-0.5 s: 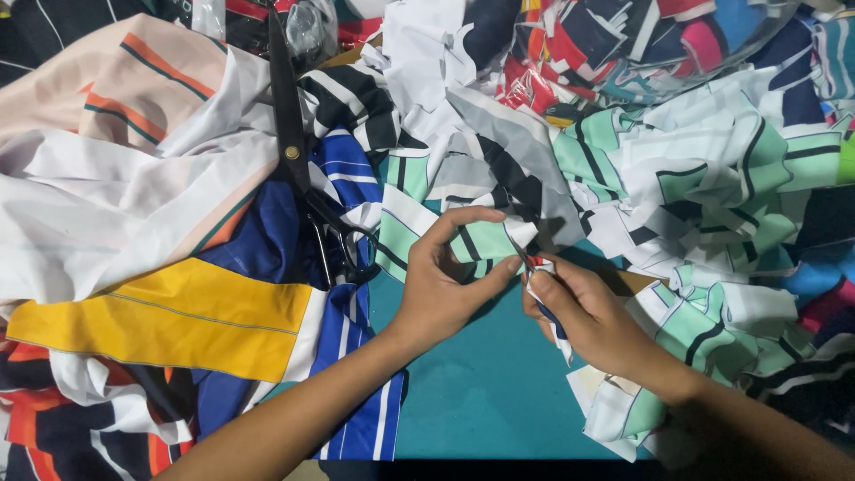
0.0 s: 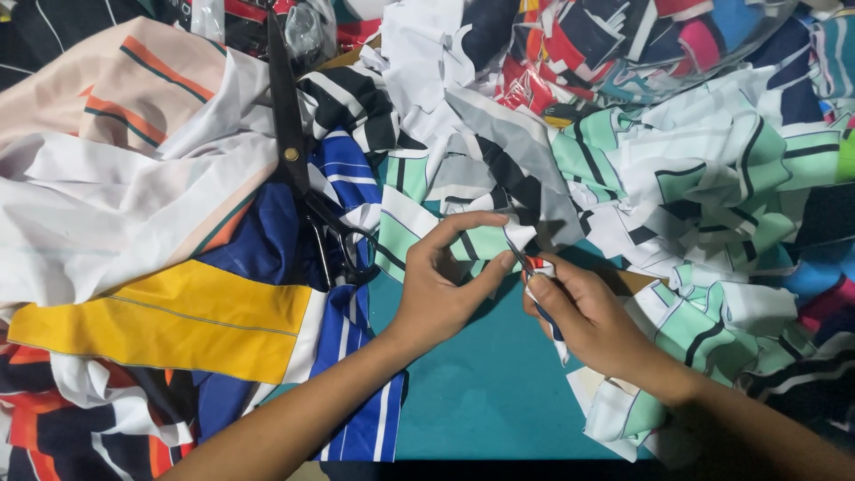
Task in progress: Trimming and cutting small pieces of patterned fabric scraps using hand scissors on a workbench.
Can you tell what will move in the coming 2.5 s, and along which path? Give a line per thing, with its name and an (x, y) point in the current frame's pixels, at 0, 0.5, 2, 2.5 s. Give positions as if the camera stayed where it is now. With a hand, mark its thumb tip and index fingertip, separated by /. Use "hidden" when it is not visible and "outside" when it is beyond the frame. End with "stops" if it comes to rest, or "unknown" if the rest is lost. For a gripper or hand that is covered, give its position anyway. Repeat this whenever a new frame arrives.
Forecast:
left hand: (511, 252)/(503, 217) (516, 255)/(501, 212) (509, 258)/(477, 225) (505, 254)/(472, 226)

